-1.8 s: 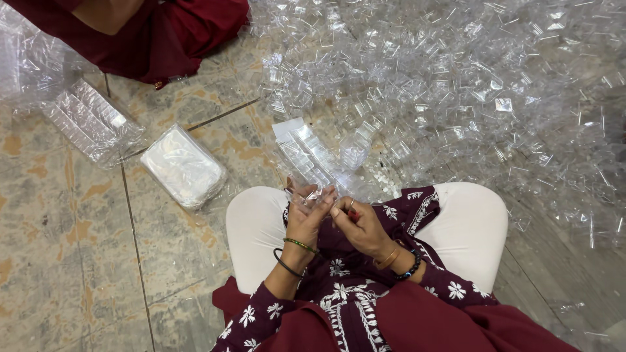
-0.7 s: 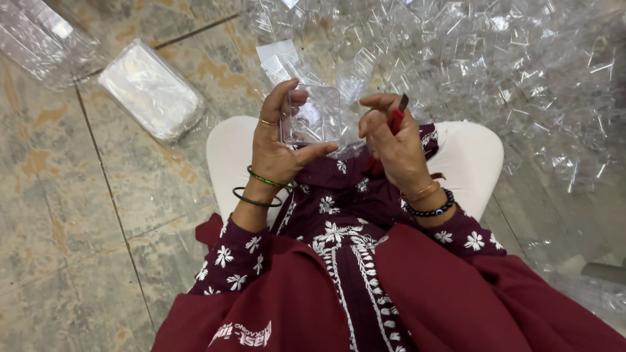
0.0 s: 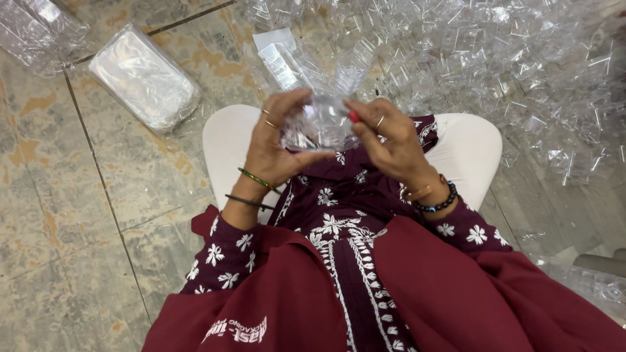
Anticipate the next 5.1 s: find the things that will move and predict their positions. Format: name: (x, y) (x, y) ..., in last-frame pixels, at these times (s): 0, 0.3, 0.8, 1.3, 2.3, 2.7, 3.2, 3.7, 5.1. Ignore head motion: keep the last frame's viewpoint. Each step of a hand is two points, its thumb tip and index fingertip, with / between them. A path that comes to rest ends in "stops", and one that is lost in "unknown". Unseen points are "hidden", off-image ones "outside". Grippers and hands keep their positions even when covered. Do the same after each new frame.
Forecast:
red utility knife: (355, 117) (365, 115) (371, 130) (406, 68) (441, 89) (386, 148) (384, 135) (359, 71) (424, 73)
clear square plastic cup: (315, 125) (313, 146) (338, 196) (385, 47) hidden hidden hidden hidden hidden
clear square plastic cup: hidden hidden hidden hidden (427, 64) (361, 100) (341, 120) (345, 64) hidden
left hand: (332, 160)/(308, 94) (309, 179)/(320, 118) (325, 198)/(349, 179) (345, 101)/(306, 63) (312, 105)/(303, 89) (363, 113)/(366, 87) (345, 155)/(325, 99) (356, 88)/(334, 57) (311, 138)/(308, 128)
right hand: (353, 123)/(345, 101) (363, 126)/(356, 103) (353, 157)/(346, 124) (371, 65)/(397, 32) (422, 76)/(419, 69) (386, 118)/(381, 119) (377, 105)/(369, 114) (354, 68)/(356, 59) (401, 81)/(421, 64)

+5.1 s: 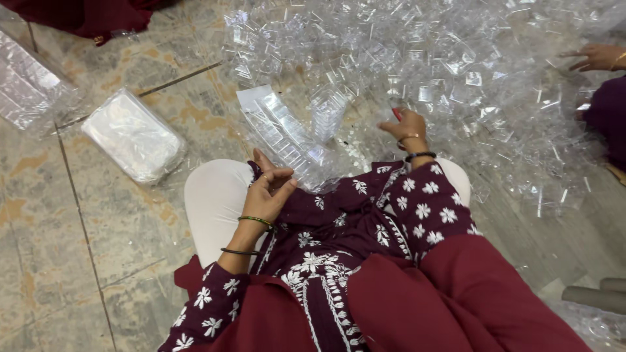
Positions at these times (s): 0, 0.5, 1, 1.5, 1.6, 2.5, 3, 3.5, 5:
red utility knife: (398, 116) (389, 212) (367, 180) (361, 189) (355, 196) (361, 196) (354, 169) (339, 193) (336, 199)
clear square plastic cup: hidden (339, 177) (310, 173) (318, 177) (316, 190) (326, 190) (308, 173) (303, 194) (307, 219)
clear square plastic cup: hidden hidden (276, 231) (261, 295) (261, 295) hidden hidden hidden hidden
left hand: (293, 183)/(290, 173) (347, 185)/(338, 153) (278, 209)/(274, 163) (287, 200)/(284, 176) (300, 198)/(302, 182) (320, 215)/(326, 185) (285, 173)/(295, 152) (283, 197)/(282, 152) (327, 265)/(296, 185)
right hand: (377, 124)/(394, 108) (355, 204)/(377, 156) (365, 162)/(347, 175) (327, 202)/(330, 193) (326, 214)/(332, 199) (328, 206)/(341, 194) (316, 183)/(321, 161) (328, 180)/(319, 185) (319, 248)/(336, 197)

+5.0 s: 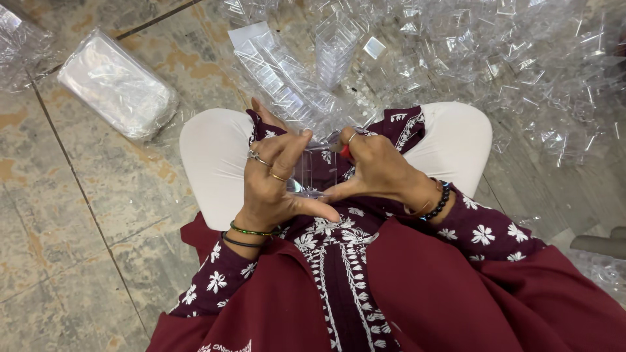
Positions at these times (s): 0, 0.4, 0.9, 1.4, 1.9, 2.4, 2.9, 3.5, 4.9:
red utility knife: (345, 152) (340, 174) (352, 143) (340, 154) (332, 171) (338, 186) (353, 178) (403, 108) (392, 152)
clear square plastic cup: (315, 173) (310, 166) (315, 162) (287, 155) (287, 159) (277, 144) (313, 145) (366, 98) hidden
left hand: (338, 220)/(304, 135) (337, 209)/(299, 129) (310, 201)/(282, 120) (277, 168)/(278, 131) (290, 191)/(276, 136) (308, 169)/(258, 124) (315, 153)/(310, 124) (330, 165)/(316, 129) (336, 136)/(330, 116)
right hand: (328, 203)/(345, 149) (319, 193)/(337, 173) (326, 149)/(322, 145) (318, 200)/(339, 156) (307, 194)/(329, 180) (327, 189)/(335, 191) (348, 136)/(339, 145) (382, 90)/(374, 99) (376, 135)/(365, 136)

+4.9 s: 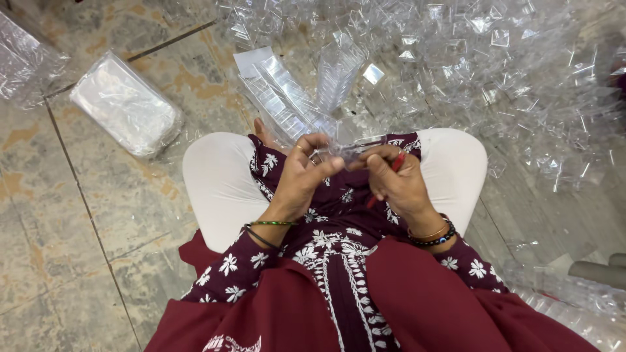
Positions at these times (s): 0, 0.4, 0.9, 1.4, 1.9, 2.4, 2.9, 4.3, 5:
red utility knife: (388, 176) (384, 179) (395, 182) (357, 191) (377, 168) (360, 168) (379, 195) (358, 154) (323, 199)
clear square plastic cup: (347, 153) (339, 159) (325, 172) (316, 170) (323, 188) (331, 217) (326, 213) (320, 176) (285, 159)
left hand: (334, 160)/(329, 140) (326, 165)/(318, 160) (298, 171)/(311, 146) (299, 188)/(300, 138) (281, 161)/(323, 167) (306, 163)/(334, 205) (321, 169)/(333, 215) (286, 146)/(316, 167) (270, 176)/(259, 149)
right hand: (373, 159)/(363, 159) (365, 169)/(352, 171) (365, 178)/(367, 155) (352, 199)/(352, 174) (372, 177)/(371, 156) (359, 177)/(355, 157) (369, 214)/(354, 201) (360, 163)/(356, 151) (321, 197)/(315, 181)

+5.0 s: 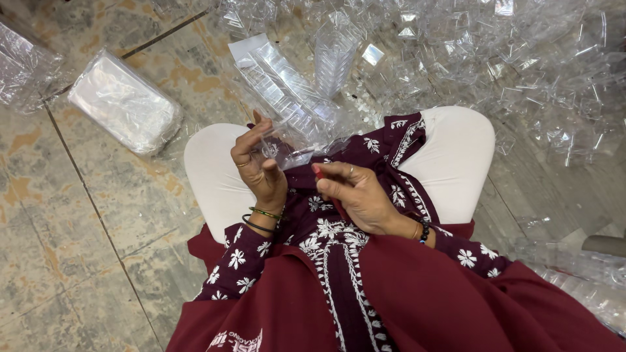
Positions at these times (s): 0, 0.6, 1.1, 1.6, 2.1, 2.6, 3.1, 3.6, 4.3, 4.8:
red utility knife: (328, 186) (357, 161) (350, 125) (385, 79) (368, 23) (411, 56) (372, 146) (363, 181) (332, 29) (514, 151)
clear square plastic cup: (287, 147) (303, 135) (337, 104) (395, 39) hidden hidden hidden hidden hidden hidden
clear square plastic cup: (373, 55) (373, 55) (373, 55) (373, 55) (384, 56) (392, 57) (347, 96) (329, 128) (323, 23) hidden
stack of nested clear cups: (335, 57) (335, 57) (335, 57) (335, 57) (336, 54) (335, 54) (335, 54) (335, 54) (327, 49) (314, 41)
left hand: (272, 165)/(260, 138) (287, 149)/(278, 125) (341, 113)/(334, 88) (331, 120)/(319, 100) (349, 80)/(321, 55) (323, 108)/(287, 76) (345, 94)/(339, 76) (338, 147)/(339, 122) (350, 68)/(305, 21) (331, 40)/(304, 16)
right hand: (325, 184)/(318, 168) (338, 161)/(334, 147) (345, 127)/(339, 118) (375, 80)/(373, 68) (362, 41)/(362, 30) (391, 51)/(395, 52) (380, 106)/(371, 107) (361, 125)/(355, 131) (340, 18)/(338, 11) (497, 134)/(511, 139)

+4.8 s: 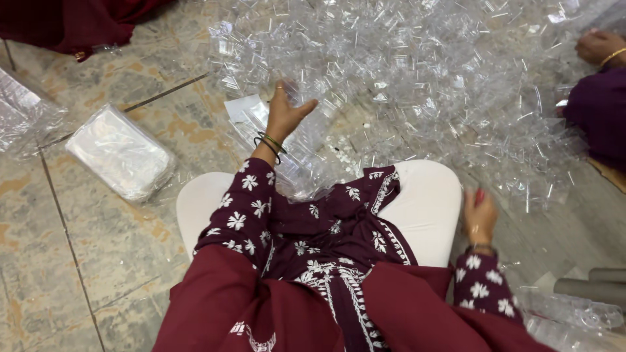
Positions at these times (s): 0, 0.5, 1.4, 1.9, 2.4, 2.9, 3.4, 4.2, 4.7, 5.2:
red utility knife: (478, 198) (455, 256) (455, 256) (455, 256) (455, 256) (455, 256) (455, 256) (455, 256) hidden hidden
stack of nested clear cups: (301, 103) (308, 106) (323, 63) (380, 93) (396, 133) (355, 162) (340, 178) (318, 177) (358, 229) (325, 229)
clear plastic bag of stacked cups: (277, 152) (277, 152) (277, 152) (285, 149) (277, 189) (274, 186) (270, 170) (283, 170) (294, 204) (280, 189)
left hand: (316, 101)/(292, 82) (320, 111)/(286, 83) (308, 137)/(263, 108) (290, 173)/(287, 168) (246, 169)/(244, 166) (230, 166)/(229, 166) (263, 116)/(258, 118) (229, 98)/(238, 102) (288, 164)/(287, 162) (324, 191)/(327, 186)
right hand: (465, 183)/(478, 187) (448, 182)/(460, 176) (312, 131)/(334, 91) (353, 168)/(382, 124) (363, 211)/(379, 171) (353, 231)/(361, 188) (354, 229)/(361, 184) (346, 224)/(357, 175) (387, 256)/(386, 205) (343, 243)/(336, 192)

